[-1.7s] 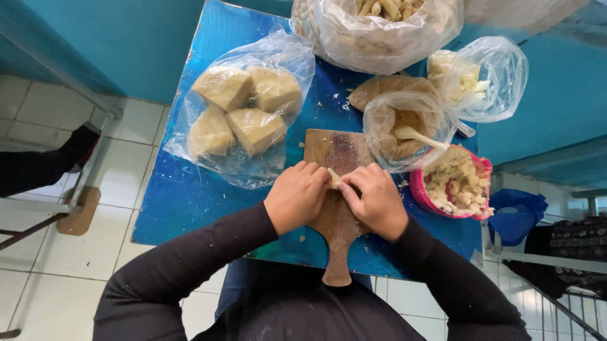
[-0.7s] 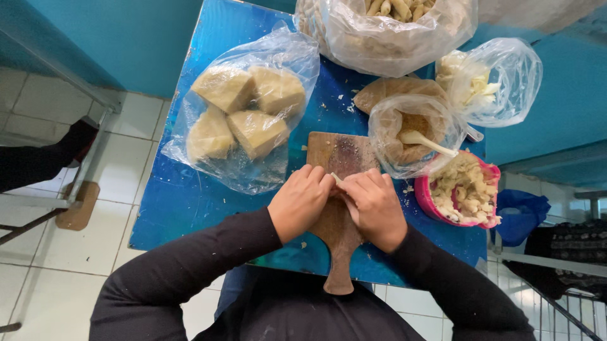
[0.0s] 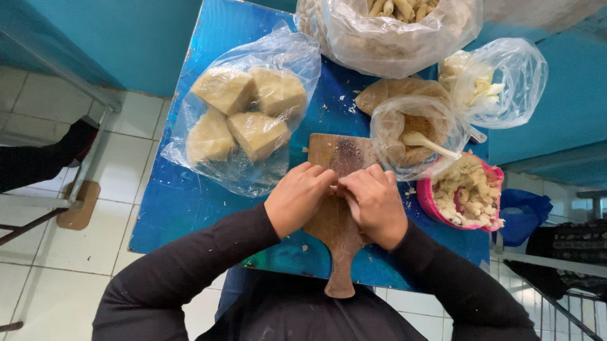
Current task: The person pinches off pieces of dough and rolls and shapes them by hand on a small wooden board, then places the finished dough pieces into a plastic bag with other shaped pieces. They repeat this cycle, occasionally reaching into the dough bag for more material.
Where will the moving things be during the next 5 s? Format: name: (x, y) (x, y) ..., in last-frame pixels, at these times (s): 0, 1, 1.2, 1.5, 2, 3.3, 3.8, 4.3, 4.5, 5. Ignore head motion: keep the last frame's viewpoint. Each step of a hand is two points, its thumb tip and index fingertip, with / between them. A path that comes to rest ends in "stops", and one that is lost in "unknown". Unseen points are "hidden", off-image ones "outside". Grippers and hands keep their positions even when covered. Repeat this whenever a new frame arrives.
small rolled dough piece: (335, 187) (329, 172) (331, 165) (335, 161) hidden hidden hidden hidden hidden hidden
left hand: (326, 192)/(330, 188) (316, 174)/(328, 155) (319, 162)/(328, 143) (335, 168)/(333, 127) (415, 47)/(467, 11) (235, 131)/(231, 123) (227, 134)/(225, 128) (226, 146)/(220, 131) (226, 140)/(221, 131) (218, 130)/(213, 129)
right hand: (344, 192)/(341, 188) (346, 184)/(334, 169) (346, 172)/(339, 157) (347, 164)/(354, 148) (330, 184)/(337, 161) (283, 221)/(274, 206) (308, 220)/(297, 203) (307, 221)/(296, 207) stops

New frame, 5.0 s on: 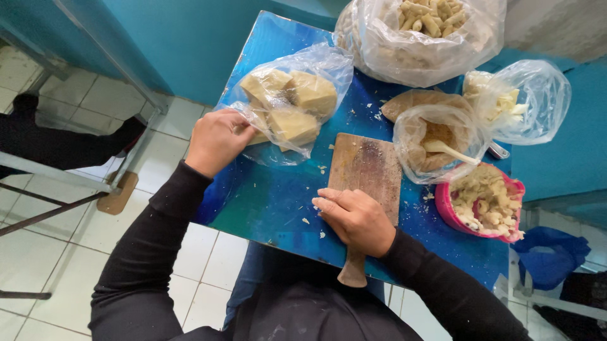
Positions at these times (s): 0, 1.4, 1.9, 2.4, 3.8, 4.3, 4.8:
thin stack of pale yellow dough wrappers: (257, 135) (354, 159) (361, 163) (340, 143) (362, 171) (338, 143) (342, 146)
left hand: (253, 126)/(249, 125) (345, 145)/(354, 149) (356, 172)/(364, 160) (336, 151)/(340, 136) (353, 178)/(361, 161) (332, 149)/(336, 133) (336, 152)/(340, 136)
right hand: (324, 217)/(316, 202) (377, 172)/(384, 159) (369, 178)/(367, 173) (394, 167)/(393, 162) (381, 172)/(374, 169) (368, 181)/(367, 174) (354, 197)/(352, 187)

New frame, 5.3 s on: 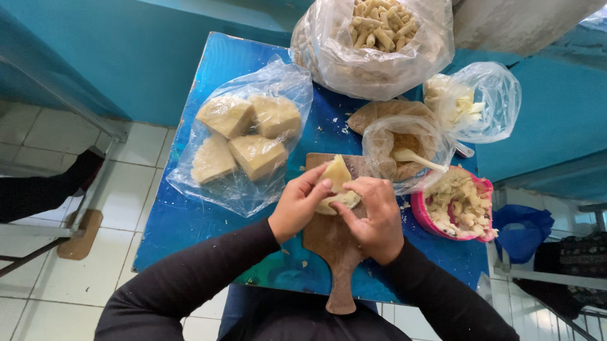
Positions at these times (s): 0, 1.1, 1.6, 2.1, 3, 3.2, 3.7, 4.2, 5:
thin stack of pale yellow dough wrappers: (336, 175) (335, 182) (337, 186) (325, 184) (330, 185) (342, 189) (331, 191) (330, 192) (335, 200)
left hand: (325, 182)/(334, 164) (334, 189)/(335, 169) (332, 193)/(336, 173) (311, 168)/(316, 159) (307, 167)/(326, 161) (329, 189)/(340, 181) (310, 165)/(316, 161) (315, 169)/(317, 163) (326, 177)/(329, 171)
right hand: (336, 205)/(345, 188) (348, 191)/(343, 188) (351, 189)/(345, 185) (349, 201)/(348, 194) (330, 212)/(347, 194) (340, 199)/(355, 183) (356, 186)/(350, 181) (340, 214)/(334, 206) (346, 201)/(347, 178)

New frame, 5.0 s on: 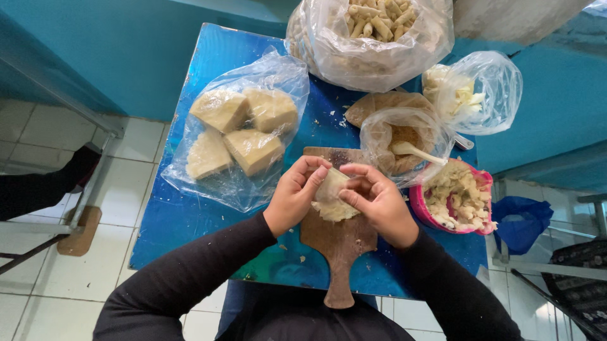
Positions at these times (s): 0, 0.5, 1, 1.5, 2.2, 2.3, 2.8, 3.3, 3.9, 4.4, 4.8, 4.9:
left hand: (324, 171)/(327, 165) (338, 194)/(341, 169) (335, 195)/(337, 156) (331, 212)/(330, 173) (326, 221)/(325, 213) (329, 230)/(331, 223) (320, 230)/(326, 224) (352, 316)/(358, 280) (335, 307)/(342, 290) (330, 238)/(321, 208) (333, 223)/(314, 188) (333, 223)/(314, 189)
right hand: (344, 195)/(345, 171) (361, 183)/(354, 165) (351, 191)/(346, 167) (346, 210)/(342, 184) (360, 209)/(358, 193) (359, 212)/(358, 196) (356, 221)/(361, 210) (441, 244)/(452, 205) (434, 238)/(444, 217) (414, 237)/(416, 214) (357, 206)/(330, 190) (363, 204)/(336, 188)

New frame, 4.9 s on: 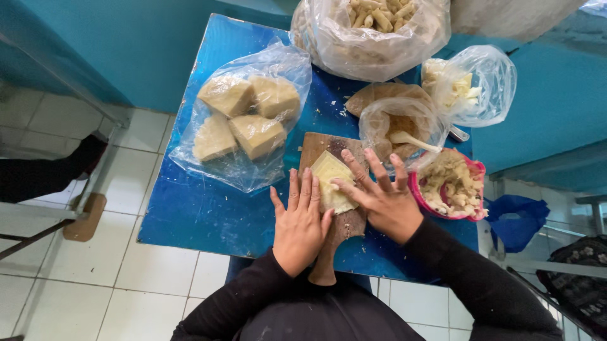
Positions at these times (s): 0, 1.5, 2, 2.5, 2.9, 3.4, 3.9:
right hand: (360, 192)/(335, 176) (354, 164)/(327, 146) (377, 211)/(341, 199) (378, 211)/(346, 191) (362, 194)/(335, 176) (358, 171)/(331, 152) (376, 215)/(347, 202)

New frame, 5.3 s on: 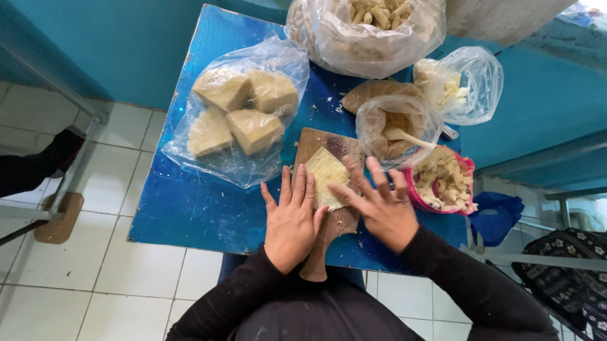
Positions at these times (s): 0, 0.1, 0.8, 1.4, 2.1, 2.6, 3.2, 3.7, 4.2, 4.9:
cream plastic spoon: (408, 137) (408, 137) (408, 137) (408, 137) (404, 136) (409, 119) (410, 124) (358, 184) (345, 198) (405, 139)
left hand: (325, 206)/(308, 173) (325, 206)/(307, 173) (326, 207)/(308, 173) (319, 207)/(308, 174) (320, 204)/(307, 171) (314, 203)/(298, 172) (308, 204)/(303, 195) (315, 199)/(309, 195) (315, 194)/(310, 193) (321, 198)/(323, 185)
right hand: (365, 193)/(335, 176) (359, 191)/(330, 174) (347, 165)/(326, 146) (351, 202)/(324, 181) (414, 156)/(415, 138) (417, 115)/(419, 113) (431, 116)/(429, 119) (383, 179)/(377, 180) (372, 218)/(360, 204) (361, 184)/(365, 178)

